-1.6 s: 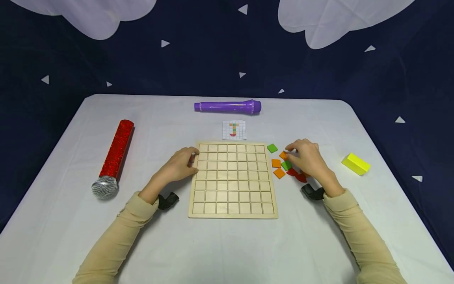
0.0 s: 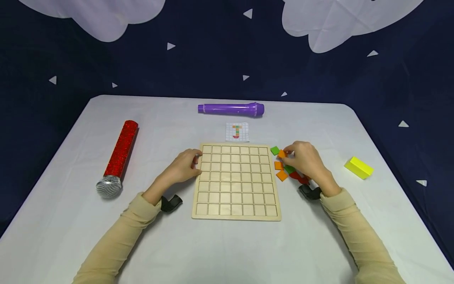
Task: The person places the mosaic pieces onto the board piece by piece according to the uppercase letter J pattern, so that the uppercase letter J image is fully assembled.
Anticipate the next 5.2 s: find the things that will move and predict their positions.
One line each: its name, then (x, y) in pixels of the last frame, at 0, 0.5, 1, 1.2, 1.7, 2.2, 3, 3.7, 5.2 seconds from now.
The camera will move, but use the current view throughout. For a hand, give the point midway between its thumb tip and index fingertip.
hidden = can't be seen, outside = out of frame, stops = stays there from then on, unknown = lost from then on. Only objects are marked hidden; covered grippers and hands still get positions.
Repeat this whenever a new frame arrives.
orange square tile: (282, 154) (271, 149) (256, 148) (250, 148) (236, 151) (230, 157) stops
right hand: (284, 156) (273, 150) (259, 149) (252, 149) (237, 155) (232, 159) (230, 160) (232, 159) (277, 150)

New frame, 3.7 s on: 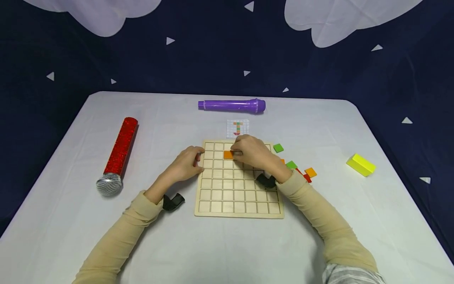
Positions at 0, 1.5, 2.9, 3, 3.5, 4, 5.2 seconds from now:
green square tile: (278, 148) (279, 148) (272, 149) (270, 149) (257, 149) (246, 151) (239, 156)
right hand: (233, 156) (278, 148) (273, 150) (271, 150) (258, 150) (246, 153) (241, 158)

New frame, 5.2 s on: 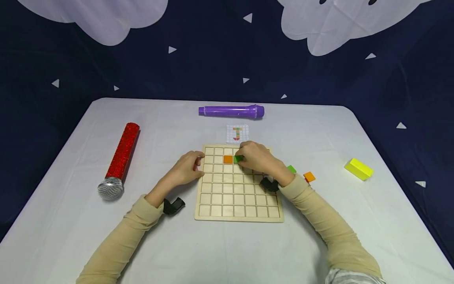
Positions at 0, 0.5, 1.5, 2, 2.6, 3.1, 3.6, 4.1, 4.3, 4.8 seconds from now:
orange square tile: (279, 167) (279, 167) (279, 167) (279, 167) (279, 167) (279, 167) (280, 164) (269, 159) (264, 159) (251, 160)
right hand: (240, 162) (238, 161) (259, 156) (271, 159) (281, 166) (281, 167) (280, 165) (270, 160) (265, 160) (252, 161)

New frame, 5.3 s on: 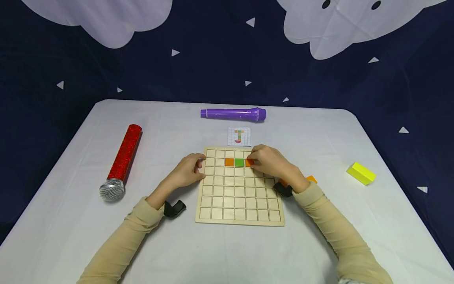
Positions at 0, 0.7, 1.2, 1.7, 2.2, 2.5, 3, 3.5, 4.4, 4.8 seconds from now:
right hand: (250, 164) (250, 163) (262, 163) (280, 165) (289, 169) (294, 170) (298, 172) (294, 173) (283, 181) (283, 177)

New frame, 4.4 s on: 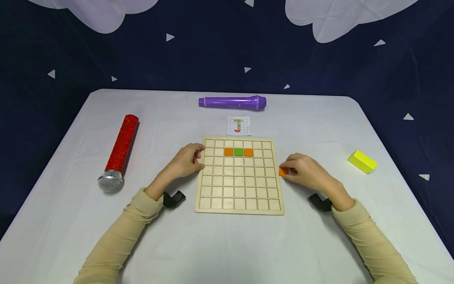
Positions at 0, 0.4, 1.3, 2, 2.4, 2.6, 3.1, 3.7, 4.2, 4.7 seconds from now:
orange square tile: (283, 171) (283, 167) (259, 161) (245, 161) (240, 162) stops
right hand: (283, 172) (283, 168) (259, 161) (245, 163) (240, 164) (239, 164) (237, 164) (246, 162) (263, 160) (275, 162)

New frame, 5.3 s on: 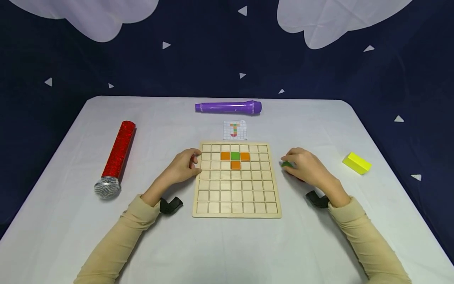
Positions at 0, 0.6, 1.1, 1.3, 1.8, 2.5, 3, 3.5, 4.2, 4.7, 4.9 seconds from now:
green square tile: (287, 165) (286, 165) (285, 167) (284, 167) (277, 163) (258, 167) (248, 171) (240, 174) (236, 174) stops
right hand: (284, 164) (289, 166) (287, 169) (287, 169) (279, 164) (259, 168) (249, 172) (242, 176) (237, 176) (253, 176) (260, 175)

